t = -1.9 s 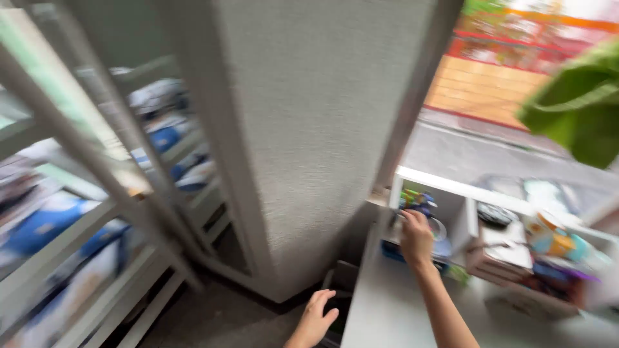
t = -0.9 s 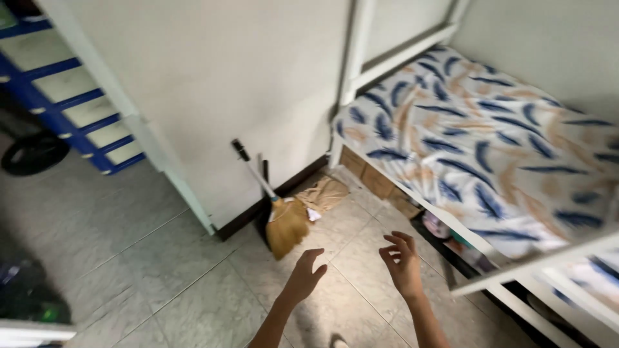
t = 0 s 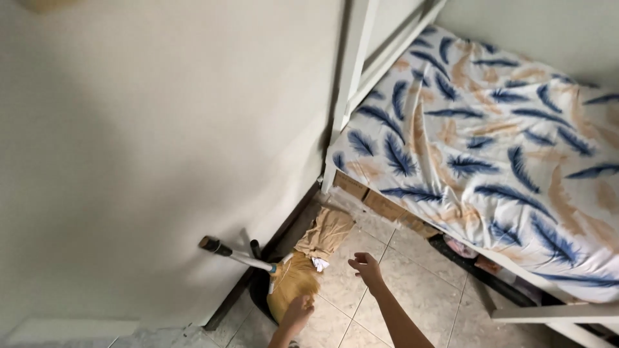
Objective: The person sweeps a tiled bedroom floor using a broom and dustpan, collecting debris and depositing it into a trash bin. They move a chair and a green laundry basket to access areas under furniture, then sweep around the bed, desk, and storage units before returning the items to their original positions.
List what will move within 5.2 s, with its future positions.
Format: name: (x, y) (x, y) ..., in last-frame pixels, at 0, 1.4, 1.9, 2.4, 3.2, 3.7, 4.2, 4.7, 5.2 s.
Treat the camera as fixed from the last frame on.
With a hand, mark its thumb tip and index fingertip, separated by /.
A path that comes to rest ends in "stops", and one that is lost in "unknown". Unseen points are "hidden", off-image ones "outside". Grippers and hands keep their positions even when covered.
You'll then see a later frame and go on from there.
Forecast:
brown paper bag: (325, 233) (342, 220) (386, 232) outside outside outside outside outside outside
left hand: (313, 306)/(312, 299) (324, 231)/(311, 227) (362, 218)/(381, 235) outside/(525, 346) unknown
right hand: (350, 261)/(354, 256) (343, 235)/(351, 226) (379, 260)/(385, 243) outside outside outside outside outside outside

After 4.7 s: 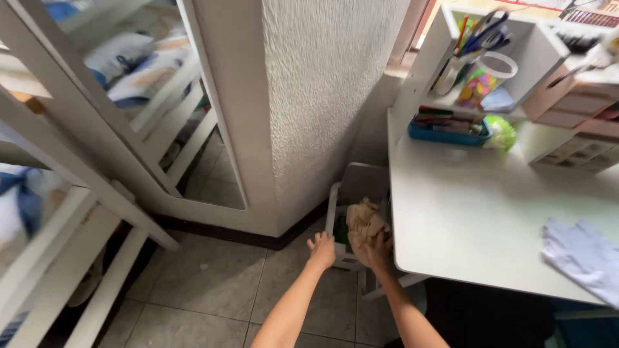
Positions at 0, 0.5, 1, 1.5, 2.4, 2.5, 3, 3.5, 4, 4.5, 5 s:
brown paper bag: (366, 227) (357, 206) (349, 215) (342, 227) (328, 229) (328, 229) hidden hidden hidden hidden hidden
gray trash bin lid: (365, 182) (365, 182) (365, 182) (365, 182) (365, 182) (343, 173) (349, 203) (348, 204) (336, 206) stops
left hand: (330, 252)/(330, 242) (337, 225)/(336, 216) (333, 218)/(335, 220) (327, 216)/(331, 202) (334, 251)/(331, 241) (328, 247)/(327, 236) (335, 243)/(327, 222) (334, 242)/(338, 228) (317, 244)/(301, 212) unknown
right hand: (362, 240)/(379, 224) (352, 207)/(374, 205) (351, 223)/(370, 210) (346, 225)/(345, 216) (341, 196)/(344, 177) (346, 187)/(348, 164) (342, 230)/(343, 225) (336, 240)/(343, 230) (316, 242)/(322, 217) unknown

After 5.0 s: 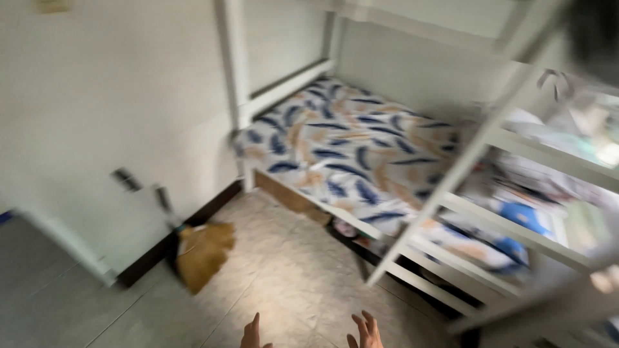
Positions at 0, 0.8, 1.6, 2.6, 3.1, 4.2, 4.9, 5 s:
straw broom: (198, 246) (198, 246) (200, 246) (212, 262) (286, 271) outside (404, 311) (414, 312)
black dustpan: (174, 242) (174, 242) (165, 237) (186, 244) (230, 255) (354, 323) stops
left hand: (272, 341)/(259, 313) (125, 264)/(115, 247) (125, 165)/(122, 165) (155, 187)/(154, 190) (219, 200)/(221, 194) (362, 269)/(358, 267) (374, 279)/(364, 278) (369, 278)/(361, 282)
right hand: (351, 335)/(353, 317) (148, 232)/(154, 217) (137, 168)/(139, 171) (159, 225)/(156, 228) (197, 262)/(199, 264) outside (461, 328)/(458, 326) (471, 326)/(468, 326)

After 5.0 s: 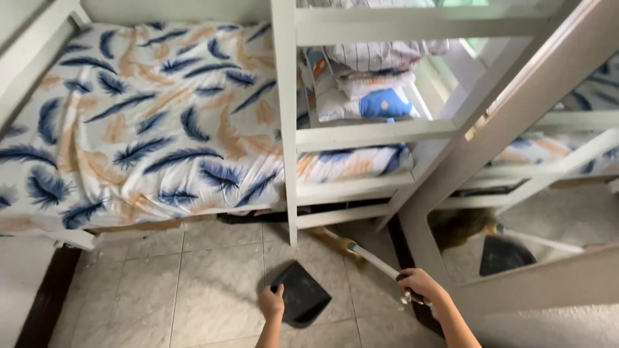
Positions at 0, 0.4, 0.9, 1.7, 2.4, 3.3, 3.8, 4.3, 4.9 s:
straw broom: (345, 245) (357, 251) (380, 244) (351, 255) (247, 292) (200, 252) (123, 313) (127, 264) (108, 263)
black dustpan: (301, 294) (287, 294) (282, 295) (282, 304) (258, 317) (167, 324) outside outside outside
left hand: (280, 284)/(275, 293) (275, 290)/(272, 301) (267, 291)/(258, 296) (264, 295)/(263, 308) (238, 314)/(236, 324) (149, 333)/(146, 346) outside outside outside
right hand: (401, 283)/(398, 277) (361, 289)/(363, 287) (405, 282)/(405, 284) (415, 308)/(410, 298) (329, 321)/(329, 309) (246, 309)/(250, 298) (181, 347)/outside (158, 308)/(163, 306) (146, 304)/(148, 306)

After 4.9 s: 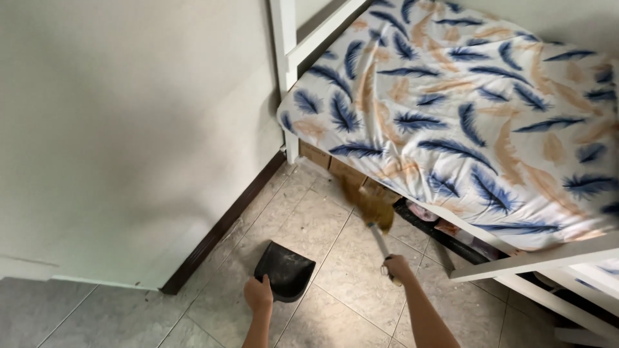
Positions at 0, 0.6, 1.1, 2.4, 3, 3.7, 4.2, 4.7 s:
straw broom: (369, 208) (302, 204) (299, 210) (310, 171) (258, 207) (266, 205) (201, 258) (176, 278)
black dustpan: (285, 272) (272, 266) (243, 263) (245, 240) (240, 242) (167, 304) (143, 329) (135, 339)
left hand: (265, 275)/(259, 282) (246, 269)/(241, 277) (223, 262)/(218, 269) (228, 238)/(227, 244) (220, 242)/(219, 247) (136, 326)/(136, 342) (113, 332)/(115, 341) outside
right hand: (384, 264)/(383, 265) (372, 264)/(368, 250) (324, 263)/(324, 259) (323, 219)/(323, 220) (320, 249)/(317, 250) (276, 253)/(282, 252) (227, 319)/(235, 304) (233, 345)/(234, 343)

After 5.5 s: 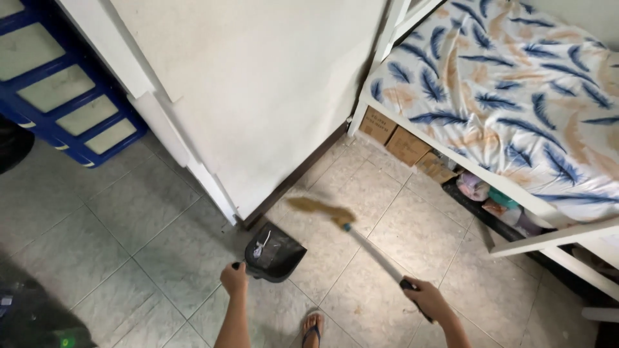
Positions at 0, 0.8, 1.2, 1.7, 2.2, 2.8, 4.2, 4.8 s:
straw broom: (335, 217) (285, 268) (397, 253) (401, 302) (425, 299) outside outside outside
black dustpan: (274, 252) (258, 278) (278, 270) (314, 277) (360, 285) (470, 342) outside outside
left hand: (241, 263)/(241, 271) (233, 281)/(230, 286) (251, 279)/(248, 284) (296, 269)/(291, 273) (339, 276)/(333, 281) (446, 317)/(438, 320) outside outside
right hand: (406, 292)/(402, 280) (334, 330)/(329, 329) outside outside outside outside outside outside

